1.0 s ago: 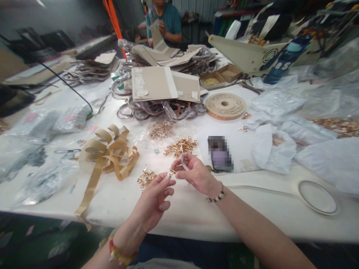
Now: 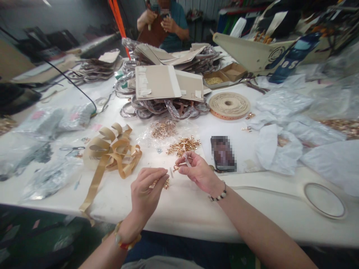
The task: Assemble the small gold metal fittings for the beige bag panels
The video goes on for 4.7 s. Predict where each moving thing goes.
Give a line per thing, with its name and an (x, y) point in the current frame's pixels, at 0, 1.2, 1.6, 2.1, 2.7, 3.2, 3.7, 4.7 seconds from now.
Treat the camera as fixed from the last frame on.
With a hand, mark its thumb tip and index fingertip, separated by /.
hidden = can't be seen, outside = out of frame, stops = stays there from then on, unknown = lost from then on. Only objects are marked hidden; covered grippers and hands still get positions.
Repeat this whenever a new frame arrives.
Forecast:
left hand: (166, 175)/(167, 172) (170, 174)/(174, 172) (173, 173)/(175, 171) (172, 173)/(173, 174) (169, 175)/(175, 172) (169, 178)/(176, 175) (170, 174)/(169, 172) (169, 174)/(172, 172)

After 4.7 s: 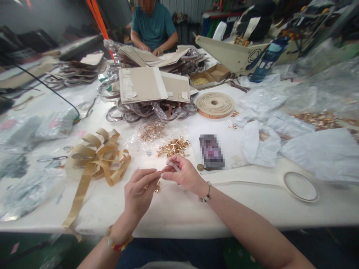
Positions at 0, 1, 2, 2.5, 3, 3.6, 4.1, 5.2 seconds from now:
white adhesive tape strip: (174, 167) (177, 170) (170, 168) hidden hidden hidden hidden (165, 170)
left hand: (158, 177)/(161, 174) (159, 173)/(159, 174) (149, 159)/(153, 160) (161, 176)/(159, 178) (158, 179)/(160, 175) (157, 181)/(158, 183) (148, 182)/(151, 181) (158, 183)/(155, 173)
right hand: (160, 177)/(168, 164) (159, 180)/(167, 168) (164, 169)/(159, 167) (160, 178)/(155, 162) (160, 182)/(159, 186) (162, 181)/(161, 186) (163, 170)/(165, 173) (158, 181)/(159, 164)

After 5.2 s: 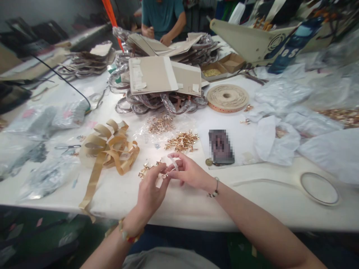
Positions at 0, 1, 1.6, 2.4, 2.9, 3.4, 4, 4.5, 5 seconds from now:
white adhesive tape strip: (174, 163) (180, 159) (178, 162) (175, 163) (175, 165) (176, 165) (176, 162) (179, 159) (178, 159)
small gold metal fitting: (165, 176) (172, 167) (171, 172) (170, 174) (170, 178) (172, 181) (172, 175) (172, 176) (171, 170)
left hand: (167, 175)/(164, 165) (159, 169)/(158, 162) (166, 172)/(161, 165) (167, 171)/(160, 165) (168, 173)/(164, 166) (167, 179)/(171, 176) (170, 178)/(173, 177) (167, 178)/(171, 174) (166, 173)/(165, 170)
right hand: (167, 174)/(169, 157) (174, 169)/(174, 153) (172, 174)/(170, 155) (171, 176)/(168, 156) (171, 179)/(167, 158) (173, 183)/(168, 159) (171, 180)/(170, 158) (172, 175)/(172, 158) (171, 174)/(172, 154)

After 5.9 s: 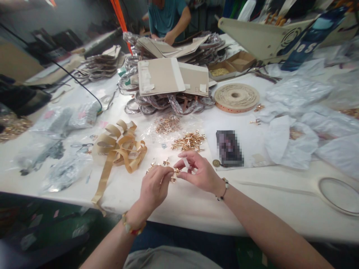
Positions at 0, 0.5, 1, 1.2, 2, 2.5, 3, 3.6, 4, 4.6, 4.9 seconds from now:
white adhesive tape strip: (186, 163) (187, 164) (179, 168) (178, 168) hidden hidden hidden hidden hidden hidden hidden
left hand: (169, 171)/(172, 173) (167, 153)/(169, 148) (176, 168)/(174, 164) (175, 168)/(175, 171) (173, 172)/(176, 175) (171, 177)/(176, 175) (174, 172)/(171, 166) (170, 165)/(170, 162) (173, 168)/(167, 158) (171, 170)/(168, 160) (170, 170)/(167, 161)
right hand: (178, 173)/(178, 158) (181, 165)/(173, 150) (180, 170)/(172, 153) (178, 168)/(173, 157) (178, 169)/(179, 176) (179, 163)/(183, 166) (175, 170)/(183, 165) (178, 170)/(176, 164) (177, 173)/(176, 162) stops

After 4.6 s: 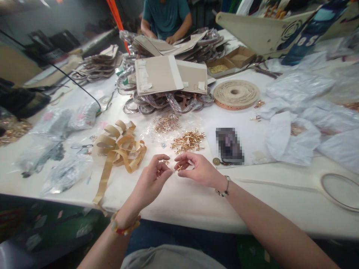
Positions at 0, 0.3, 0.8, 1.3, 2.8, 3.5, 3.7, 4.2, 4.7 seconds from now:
left hand: (171, 169)/(168, 159) (169, 169)/(166, 160) (170, 173)/(170, 171) (174, 172)/(174, 169) (182, 174)/(186, 175) (178, 179)/(179, 164) (177, 174)/(179, 169) (173, 169)/(176, 165) (176, 169)/(178, 171)
right hand: (177, 174)/(175, 162) (177, 175)/(175, 163) (177, 172)/(176, 168) (175, 174)/(175, 171) (182, 158)/(180, 173) (179, 175)/(180, 180) (180, 174)/(182, 180) (179, 169)/(176, 171) (180, 169)/(182, 177)

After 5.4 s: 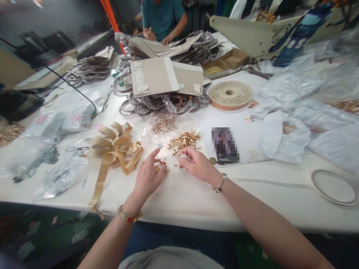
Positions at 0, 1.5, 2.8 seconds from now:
left hand: (163, 164)/(160, 149) (172, 168)/(170, 157) (173, 166)/(171, 159)

